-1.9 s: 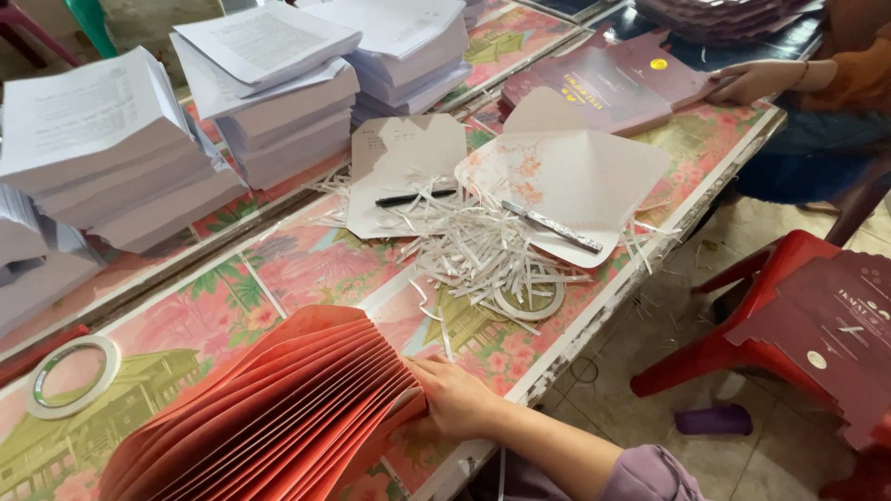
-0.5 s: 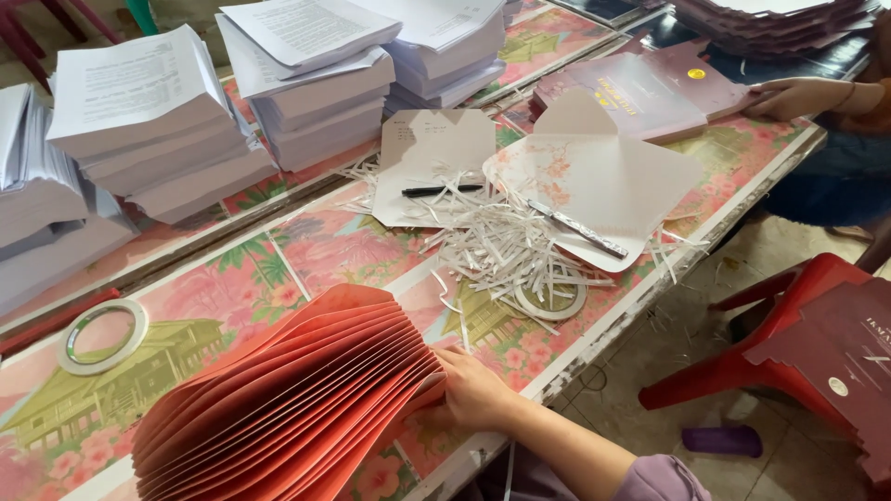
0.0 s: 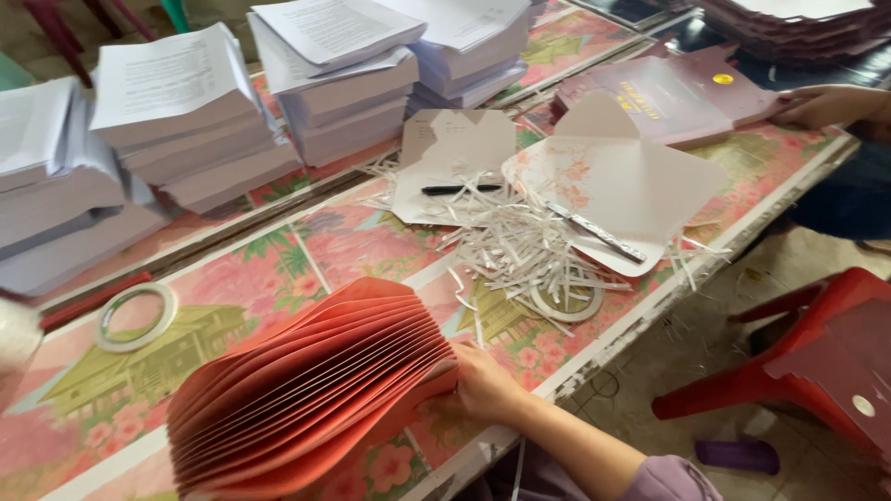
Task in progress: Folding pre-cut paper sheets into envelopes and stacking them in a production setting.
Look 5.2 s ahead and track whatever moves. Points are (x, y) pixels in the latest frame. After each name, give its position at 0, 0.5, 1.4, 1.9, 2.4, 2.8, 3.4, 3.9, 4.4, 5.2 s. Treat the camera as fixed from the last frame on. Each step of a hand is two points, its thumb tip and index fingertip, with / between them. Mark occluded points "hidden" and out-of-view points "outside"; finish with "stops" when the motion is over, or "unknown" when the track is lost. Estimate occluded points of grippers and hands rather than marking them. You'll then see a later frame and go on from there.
stack of folded red envelopes: (309, 390) (330, 391) (283, 418) outside (385, 398) (391, 262) outside hidden hidden hidden
right hand: (419, 411)/(415, 372) (422, 412)/(419, 382) (396, 395)/(390, 373) unknown

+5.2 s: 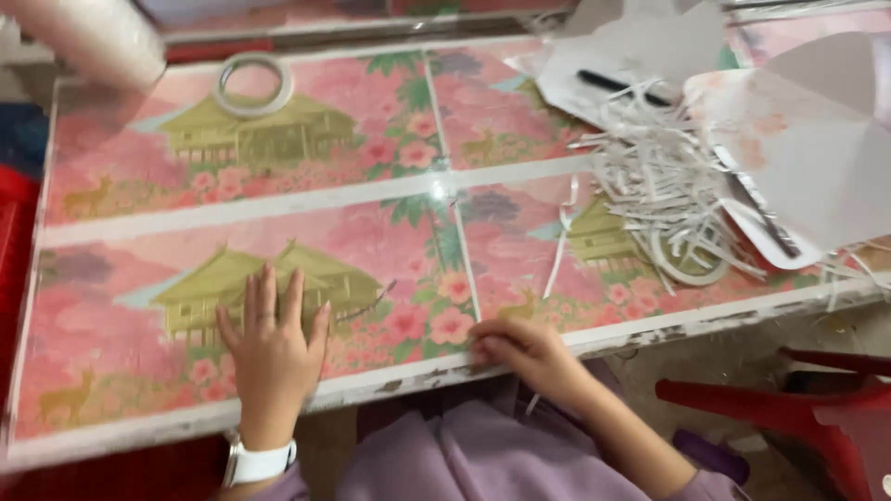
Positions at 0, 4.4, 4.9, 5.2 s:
stack of unfolded floral envelope sheets: hidden outside outside (60, 347)
left hand: (327, 310)/(300, 273) outside outside unknown
right hand: (488, 343)/(474, 336) (650, 332)/(657, 339) (369, 368)/(340, 320) (220, 343)/(205, 301)

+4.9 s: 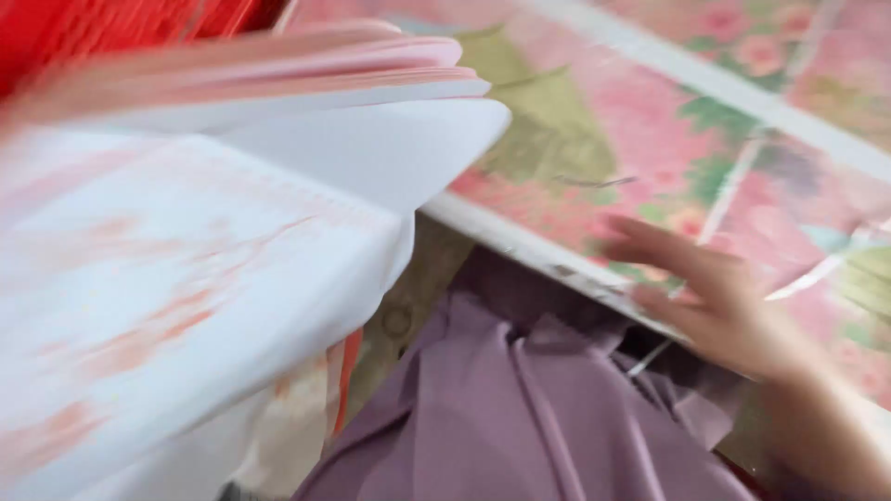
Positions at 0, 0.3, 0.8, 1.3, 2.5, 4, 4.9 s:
stack of unfolded floral envelope sheets: (209, 237) (488, 124) (809, 237) (753, 198) (835, 198) (721, 171) (673, 186)
right hand: (642, 303)/(629, 238) (624, 213)/(604, 155) (841, 281)/(830, 230) outside outside outside outside/(791, 1)

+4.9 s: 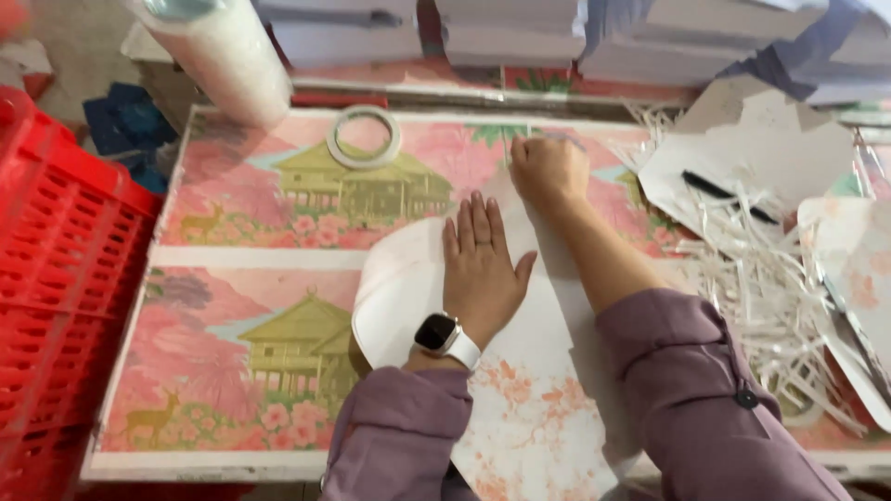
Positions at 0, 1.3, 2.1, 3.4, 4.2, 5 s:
stack of unfolded floral envelope sheets: (508, 327) (522, 189) (542, 194) (543, 206) (544, 227) (524, 224)
left hand: (537, 257)/(491, 207) (540, 126)/(500, 80) (531, 158)/(512, 124) (546, 158)/(524, 116) (551, 171)/(521, 130) (560, 197)/(523, 158)
right hand: (513, 147)/(523, 167) (535, 34)/(542, 8) (566, 143)/(576, 125) (569, 143)/(576, 126) (563, 143)/(568, 132) (569, 147)/(574, 141)

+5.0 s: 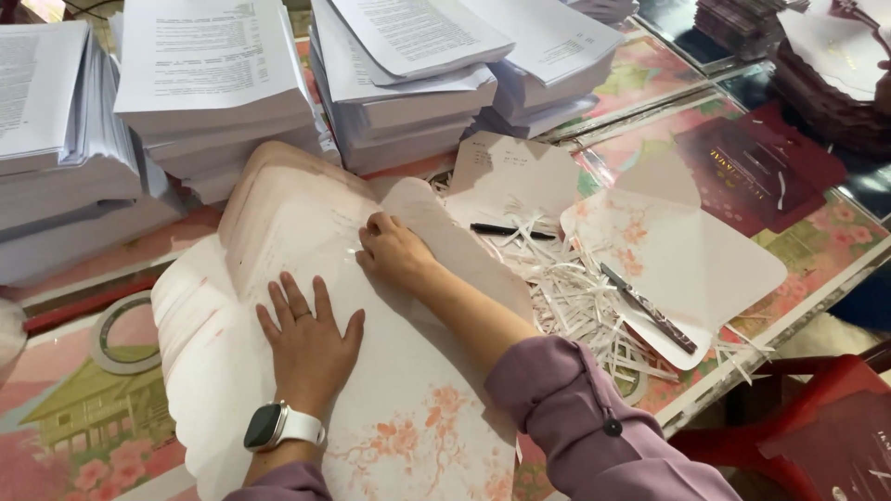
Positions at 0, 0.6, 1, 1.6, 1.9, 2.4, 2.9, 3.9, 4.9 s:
stack of unfolded floral envelope sheets: (348, 341) (371, 348) (363, 354) (368, 352) (362, 355) (364, 357) (365, 362) (372, 368) (380, 381)
left hand: (363, 309)/(318, 283) (368, 321)/(320, 290) (364, 333)/(318, 303) (375, 352)/(325, 317) (375, 355)/(327, 322) (382, 370)/(331, 333) (387, 384)/(337, 348) (391, 396)/(342, 357) (399, 401)/(349, 363)
right hand: (359, 251)/(364, 239) (354, 253)/(360, 233) (340, 259)/(348, 227) (356, 258)/(354, 228) (345, 256)/(351, 229) (342, 259)/(347, 222) (337, 262)/(346, 231) (359, 248)/(374, 262) (377, 291)/(373, 280)

